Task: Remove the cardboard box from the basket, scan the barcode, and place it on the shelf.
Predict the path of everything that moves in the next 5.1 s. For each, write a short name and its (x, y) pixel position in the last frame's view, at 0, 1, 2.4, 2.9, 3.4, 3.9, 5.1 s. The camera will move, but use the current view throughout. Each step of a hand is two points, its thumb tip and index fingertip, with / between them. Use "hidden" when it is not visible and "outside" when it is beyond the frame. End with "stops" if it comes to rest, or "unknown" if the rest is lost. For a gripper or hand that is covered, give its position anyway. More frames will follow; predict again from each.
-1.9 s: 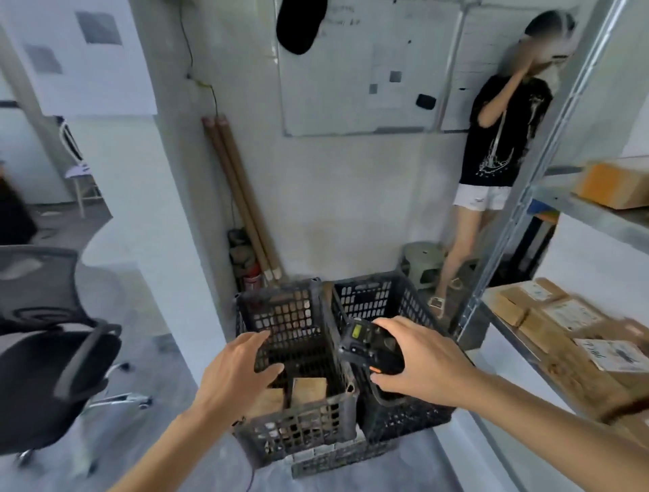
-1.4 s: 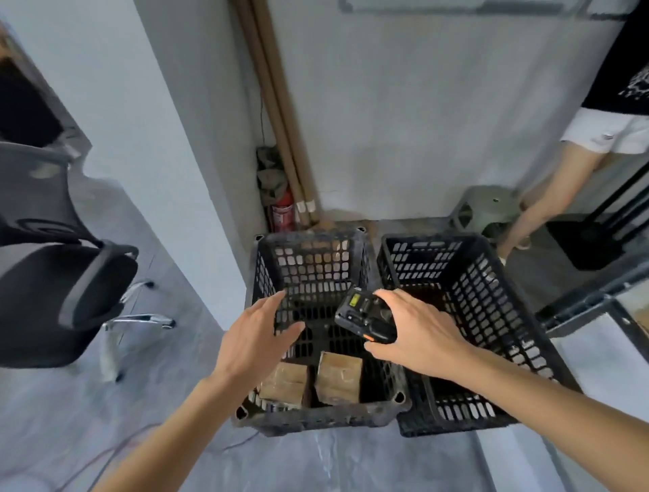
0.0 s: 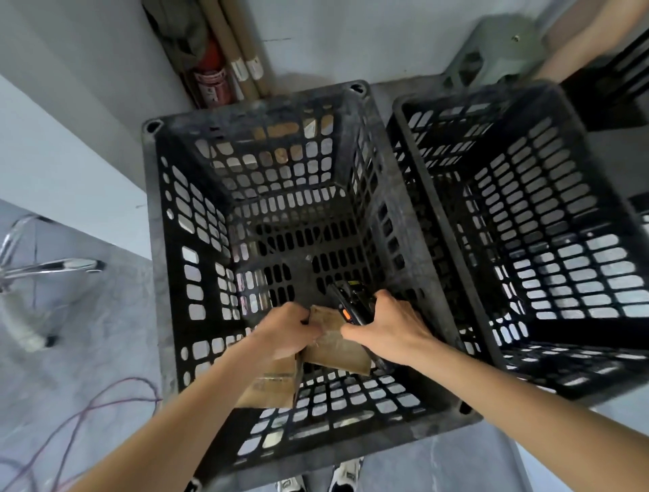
black handheld barcode scanner: (354, 304) (432, 230) hidden hidden hidden hidden hidden
small cardboard box marked 7786: (336, 342) (345, 219) hidden hidden hidden hidden hidden
left hand: (319, 326)/(309, 342) (305, 292)/(271, 211) unknown
right hand: (340, 330)/(369, 315) (385, 309)/(438, 204) unknown

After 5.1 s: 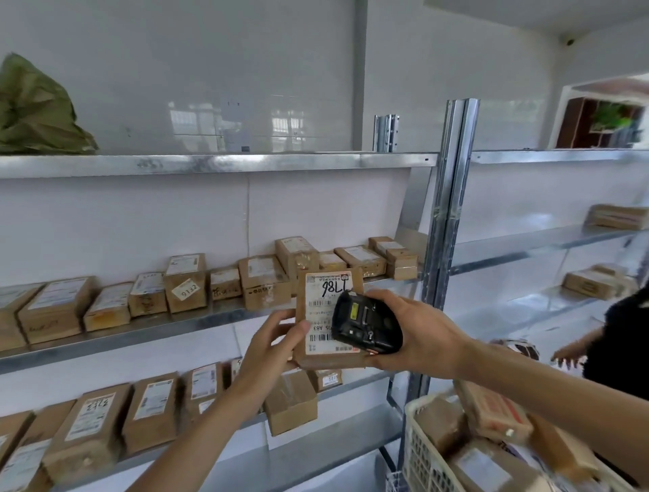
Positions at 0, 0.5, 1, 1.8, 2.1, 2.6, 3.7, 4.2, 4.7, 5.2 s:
black handheld barcode scanner: (366, 323) (397, 324) (383, 339) (373, 356) (371, 355) (364, 349) (361, 339) (286, 349) outside outside
small cardboard box marked 7786: (327, 318) (371, 312) (364, 326) (362, 342) (360, 341) (355, 338) (352, 331) (337, 329) hidden hidden
left hand: (310, 323)/(308, 312) (370, 349)/(362, 324) (366, 361)/(354, 337) (364, 371)/(356, 353) (360, 370)/(351, 352) (356, 365)/(338, 349) (348, 356)/(330, 338) (254, 364)/(246, 353) outside unknown
right hand: (364, 361)/(358, 291) (400, 345)/(389, 305) (388, 353)/(377, 326) (379, 367)/(367, 347) (376, 365)/(365, 347) (370, 359)/(359, 341) (365, 349)/(356, 332) (291, 361)/(277, 341) outside unknown

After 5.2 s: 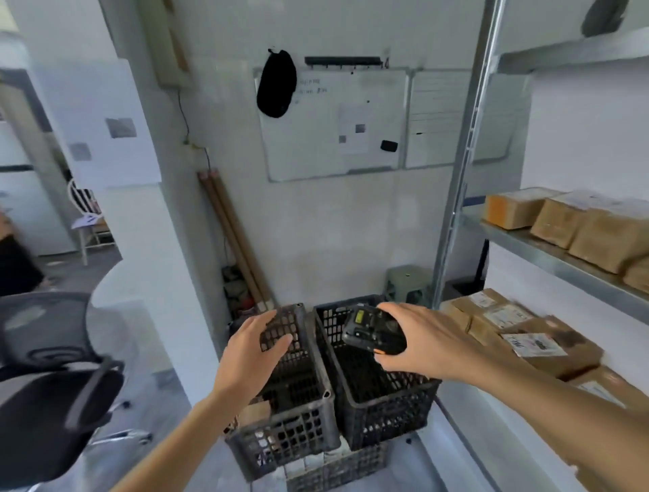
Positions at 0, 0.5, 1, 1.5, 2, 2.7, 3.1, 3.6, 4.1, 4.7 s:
black handheld barcode scanner: (373, 330) (309, 321) (282, 356) (278, 380) (279, 393) (275, 385) (282, 343) (295, 286) (299, 241) (350, 227)
small cardboard box marked 3753: (255, 413) (255, 413) (255, 413) (257, 411) (259, 415) (266, 406) (266, 358) (278, 302) (277, 263) (323, 261)
left hand: (290, 332)/(275, 308) (255, 345)/(243, 334) (248, 374)/(239, 368) (249, 406)/(242, 404) (246, 413)/(241, 404) (253, 409)/(247, 402) (262, 375)/(252, 351) (272, 321)/(262, 290) (266, 249)/(263, 245) (309, 251)/(297, 232)
right hand: (371, 357)/(371, 305) (309, 337)/(312, 313) (281, 367)/(286, 348) (279, 389)/(283, 373) (281, 404)/(284, 391) (274, 395)/(275, 385) (276, 351)/(282, 351) (288, 296)/(291, 292) (297, 260)/(295, 239) (336, 234)/(341, 232)

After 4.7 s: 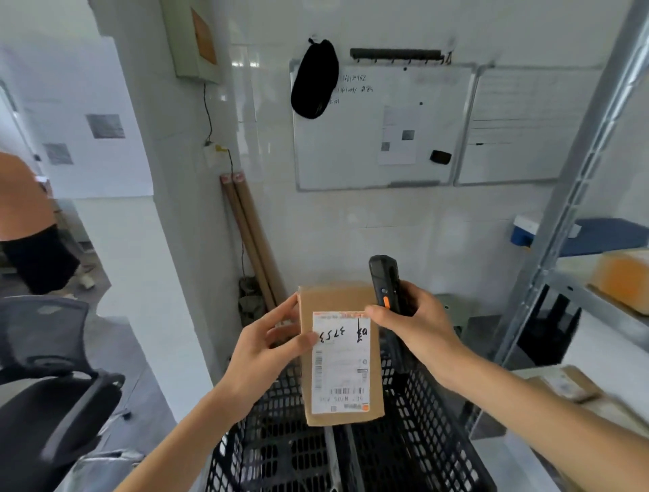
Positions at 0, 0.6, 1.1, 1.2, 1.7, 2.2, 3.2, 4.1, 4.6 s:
black handheld barcode scanner: (389, 299) (544, 405) hidden hidden hidden hidden hidden hidden hidden
small cardboard box marked 3753: (341, 354) (444, 449) hidden hidden hidden hidden hidden hidden hidden
left hand: (319, 337)/(306, 295) (395, 389)/(388, 335) unknown
right hand: (366, 309)/(375, 305) (487, 397)/(502, 371) unknown

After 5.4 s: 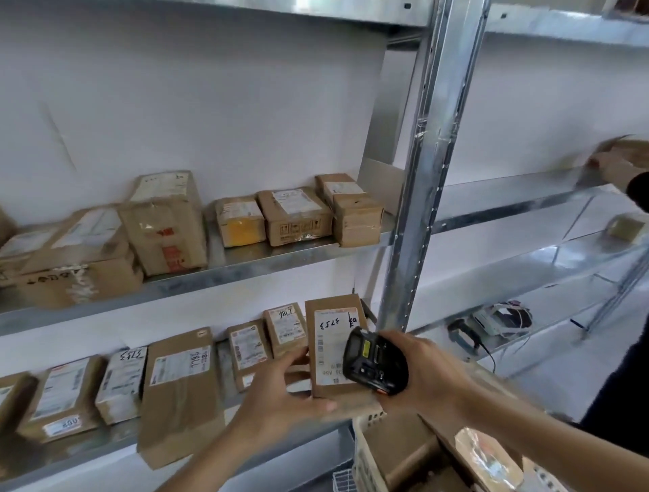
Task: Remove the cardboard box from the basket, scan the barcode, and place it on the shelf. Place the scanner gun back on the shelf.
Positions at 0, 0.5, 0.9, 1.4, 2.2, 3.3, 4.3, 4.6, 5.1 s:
black handheld barcode scanner: (375, 361) (358, 345) (351, 351) (347, 339) (339, 328) (335, 321) outside hidden outside
small cardboard box marked 3753: (335, 347) (334, 337) (331, 343) (328, 333) (324, 322) (314, 318) stops
left hand: (338, 415)/(323, 354) (339, 376)/(326, 336) (337, 376)/(325, 343) (332, 362)/(325, 339) (329, 348)/(320, 337) (306, 339)/(295, 319) unknown
right hand: (377, 400)/(364, 341) (364, 370)/(353, 334) (356, 372)/(347, 340) (349, 358)/(344, 331) (343, 345)/(340, 320) (337, 342)/(333, 312) outside unknown

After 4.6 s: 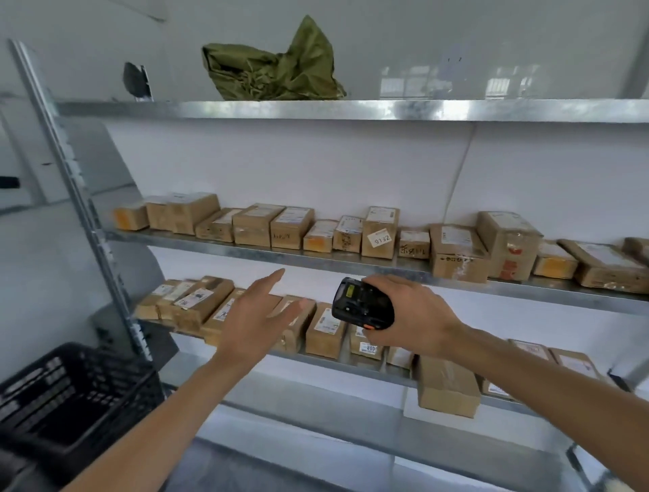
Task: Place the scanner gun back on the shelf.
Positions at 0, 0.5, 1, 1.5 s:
black handheld barcode scanner: (362, 303) (328, 385) (328, 418) (349, 439)
left hand: (304, 298)/(285, 268) (285, 392)/(270, 366) (296, 421)/(287, 404) (325, 442)/(317, 426)
right hand: (365, 337)/(356, 289) (331, 410)/(325, 376) (329, 434)/(330, 406) (348, 452)/(352, 431)

